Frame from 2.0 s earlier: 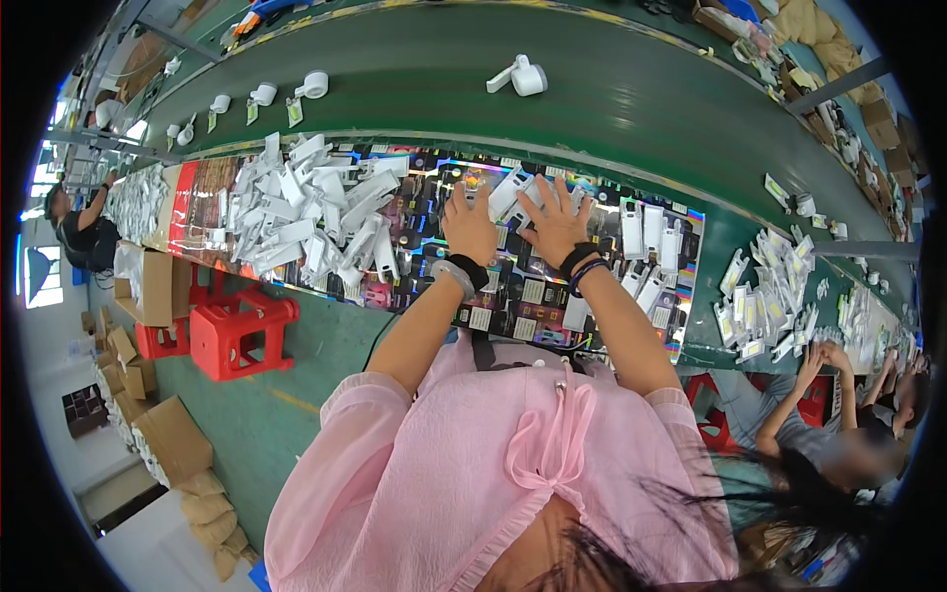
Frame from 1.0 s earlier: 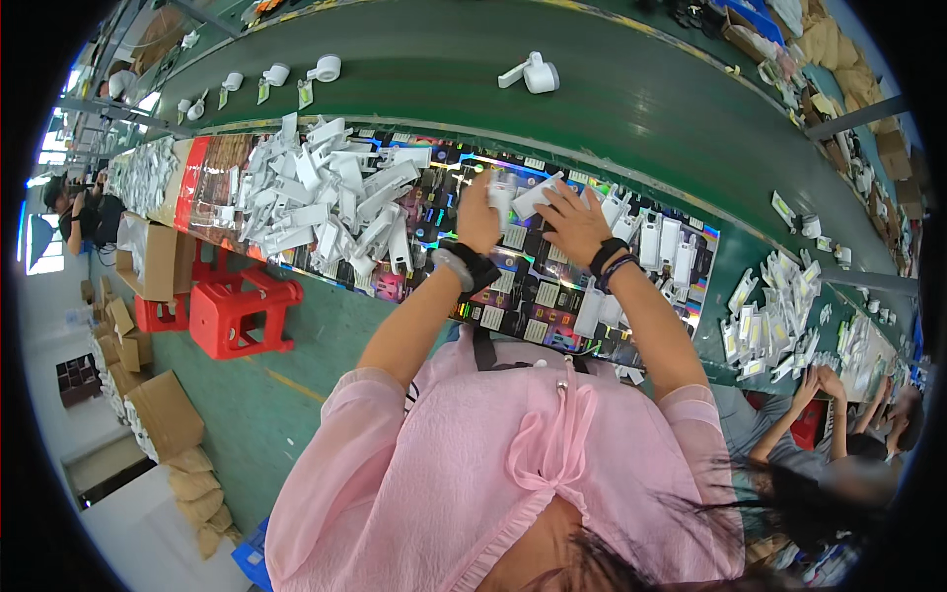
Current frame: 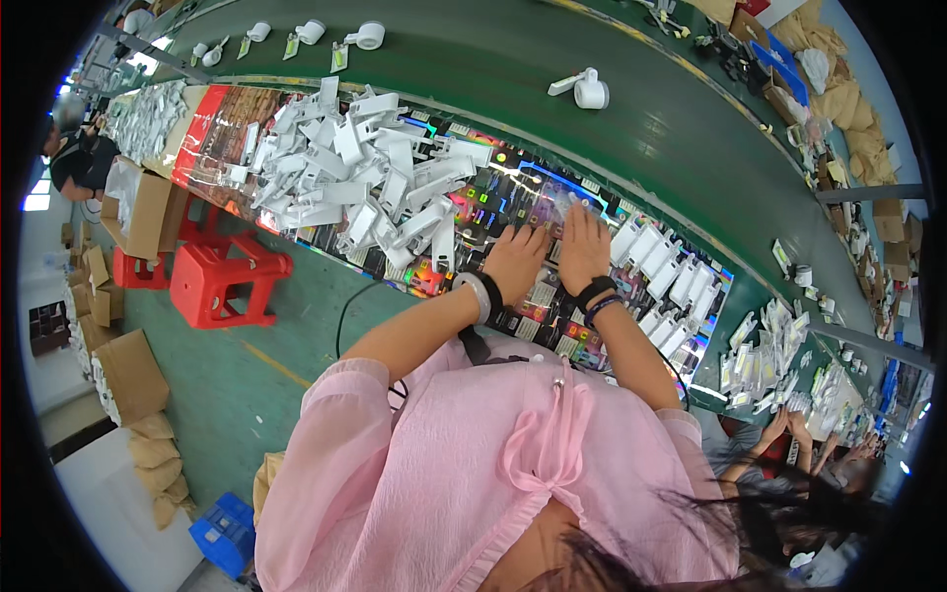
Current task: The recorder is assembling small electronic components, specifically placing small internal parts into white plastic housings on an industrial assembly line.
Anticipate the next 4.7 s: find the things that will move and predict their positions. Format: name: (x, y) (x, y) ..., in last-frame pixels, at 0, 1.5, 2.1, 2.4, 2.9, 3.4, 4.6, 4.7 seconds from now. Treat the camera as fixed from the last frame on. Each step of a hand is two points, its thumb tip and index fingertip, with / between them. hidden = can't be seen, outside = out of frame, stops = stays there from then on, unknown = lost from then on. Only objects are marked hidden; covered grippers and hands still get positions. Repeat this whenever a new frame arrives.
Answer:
white plastic housing: hidden hidden hidden (517, 254) (507, 276) stops
white plastic housing: hidden (538, 169) (538, 169) (538, 169) (538, 169) (538, 169) (544, 189) (546, 189)
white plastic housing: hidden hidden (547, 197) (547, 197) (547, 197) (535, 212) (526, 225) (526, 225)
white plastic housing: hidden (544, 243) (570, 266) (573, 284) (566, 264) hidden hidden hidden
left hand: (535, 271)/(547, 232) (505, 277)/(530, 242) (483, 221)/(493, 208) (498, 257)/(511, 231) (495, 221)/(514, 188) (490, 206)/(502, 175) (487, 186)/(483, 158) (487, 189)/(485, 157)
right hand: (565, 239)/(569, 211) (538, 266)/(563, 233) (564, 282)/(577, 264) (564, 288)/(588, 282) (555, 304)/(556, 268) (551, 225)/(550, 201) (553, 211)/(547, 199) (557, 213)/(553, 203)

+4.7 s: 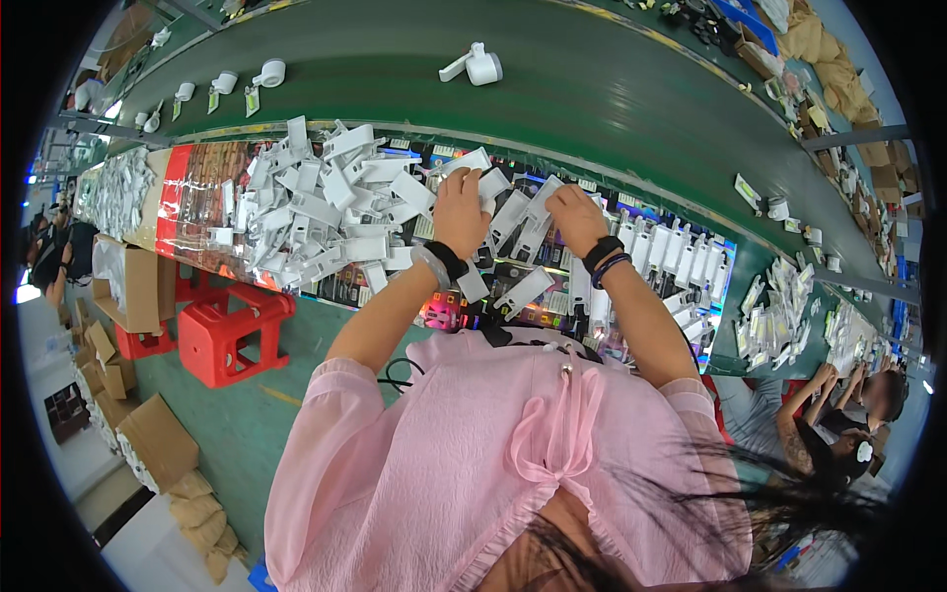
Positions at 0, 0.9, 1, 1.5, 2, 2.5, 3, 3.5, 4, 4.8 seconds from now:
white plastic housing: (525, 290) (525, 290) (525, 290) (525, 290) (525, 290) (534, 290) (540, 288) (559, 293) stops
white plastic housing: (472, 281) (475, 285) (473, 284) (481, 274) (497, 271) (513, 274) (520, 275) (539, 285) stops
white plastic housing: (509, 215) (491, 218) (490, 220) (491, 244) (548, 315) (574, 296) (569, 306) stops
white plastic housing: (546, 197) (568, 221) stops
white plastic housing: hidden hidden hidden hidden (398, 263) (398, 263) (398, 263) (398, 263) (398, 263) (480, 260)
left hand: (485, 206)/(477, 173) (465, 275)/(485, 246) (458, 278)/(480, 250) (458, 272)/(475, 250) (478, 300)/(493, 266) (507, 321)/(526, 288) (520, 326)/(540, 303) (518, 323)/(531, 297) (404, 322)/(389, 287) (409, 276)/(413, 246)
right hand: (559, 216)/(553, 207) (509, 253)/(490, 233) (503, 247)/(480, 232) (500, 229)/(494, 224) (536, 330)/(565, 316) (559, 303)/(590, 302) (572, 319)/(591, 290) (582, 317)/(601, 296) (429, 288)/(407, 271) (486, 279)/(495, 252)

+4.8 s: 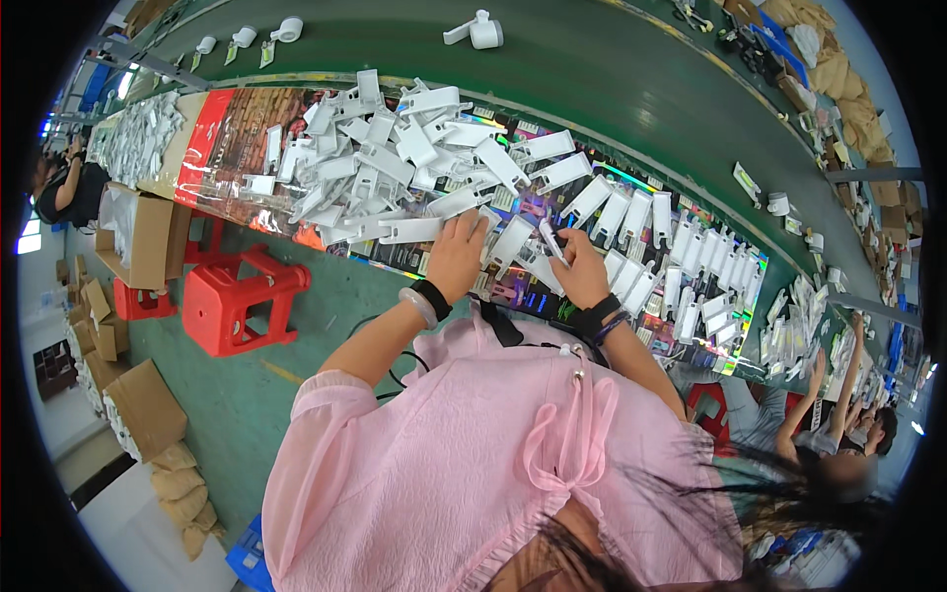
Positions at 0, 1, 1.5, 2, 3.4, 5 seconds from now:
white plastic housing: (502, 164) (498, 162) (513, 200) (518, 207) (547, 222) hidden
white plastic housing: (547, 147) (547, 147) (547, 147) (547, 147) (520, 159) (524, 137)
left hand: (474, 250)/(483, 219) (461, 241)/(477, 209) (438, 273)/(450, 240) (438, 270)/(447, 248) (479, 198)/(489, 184) (448, 150)/(461, 116)
right hand: (552, 262)/(564, 236) (511, 194)/(521, 167) (535, 202)/(529, 191) (543, 213)/(537, 199) (533, 162)/(529, 163) (522, 188)/(513, 157)

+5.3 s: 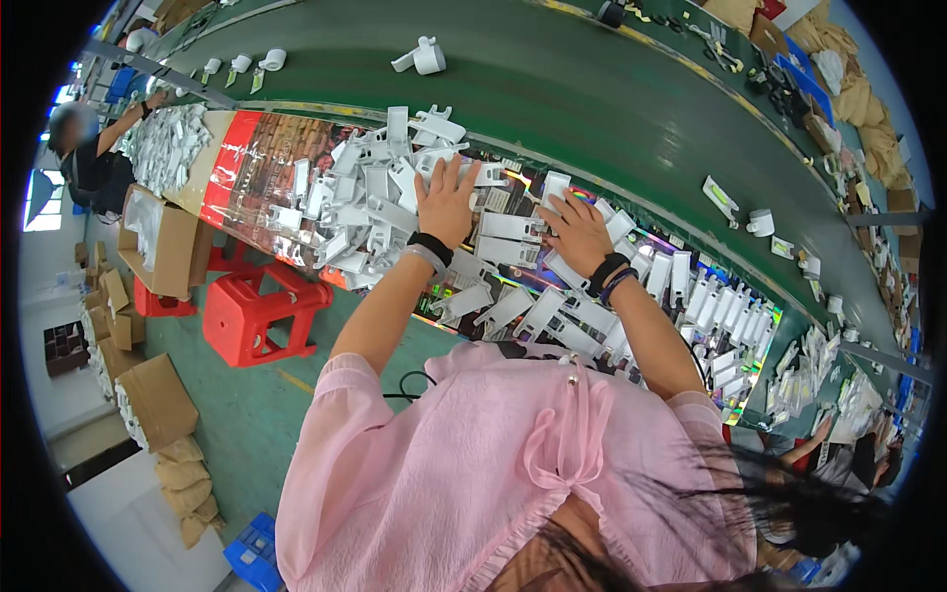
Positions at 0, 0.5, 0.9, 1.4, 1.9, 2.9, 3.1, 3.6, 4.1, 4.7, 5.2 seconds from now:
white housing with green battery: (721, 198) (721, 198) (721, 198) (721, 198) (721, 198) (721, 198) (721, 198) (694, 178) (677, 170) (685, 163) (705, 327)
round white plastic head: (761, 223) (761, 223) (761, 223) (761, 223) (761, 223) (761, 223) (761, 223) (761, 223) (717, 190) (679, 195) hidden
left hand: (464, 204)/(477, 164) (452, 262)/(466, 235) (455, 288)/(475, 266) (462, 287)/(483, 263) (462, 286)/(480, 260) (590, 234)/(608, 215) (609, 209)/(622, 195) (657, 178)/(661, 159) (645, 177)/(649, 165) (661, 182)/(648, 158) (662, 269)/(667, 268)
right hand: (548, 240)/(541, 210) (544, 258)/(524, 233) (533, 261)/(519, 244) (573, 281)/(565, 257) (682, 465)/(673, 447) (771, 436)/(761, 422) (788, 402)/(777, 391) (795, 273)/(782, 261) (679, 191)/(678, 193) (674, 172)/(676, 170) (709, 286)/(708, 268)

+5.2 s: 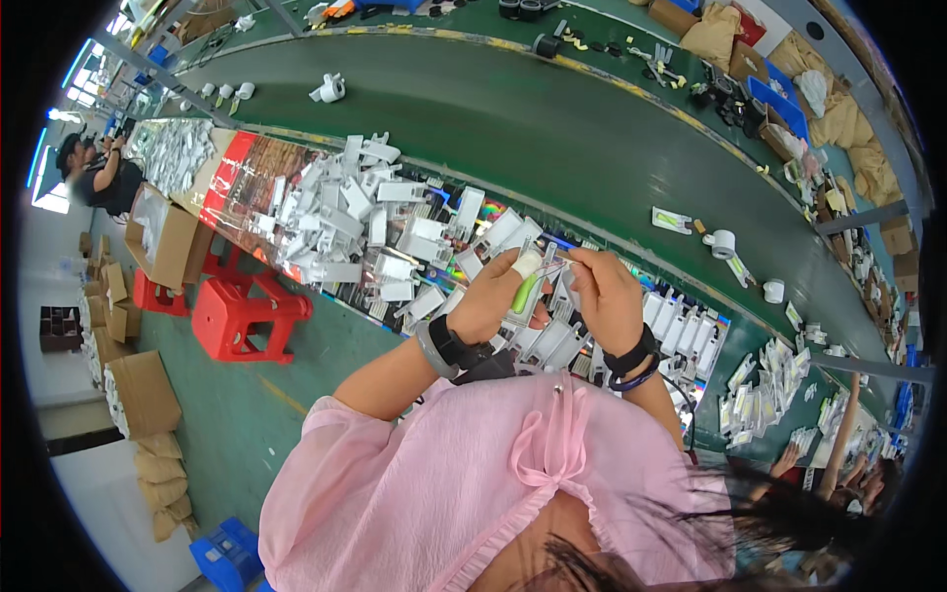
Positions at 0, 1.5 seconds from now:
white housing with green battery: (528, 289) (551, 319)
left hand: (530, 256)/(544, 260) (552, 336)/(569, 291)
right hand: (576, 269)/(572, 252) (568, 324)/(574, 322)

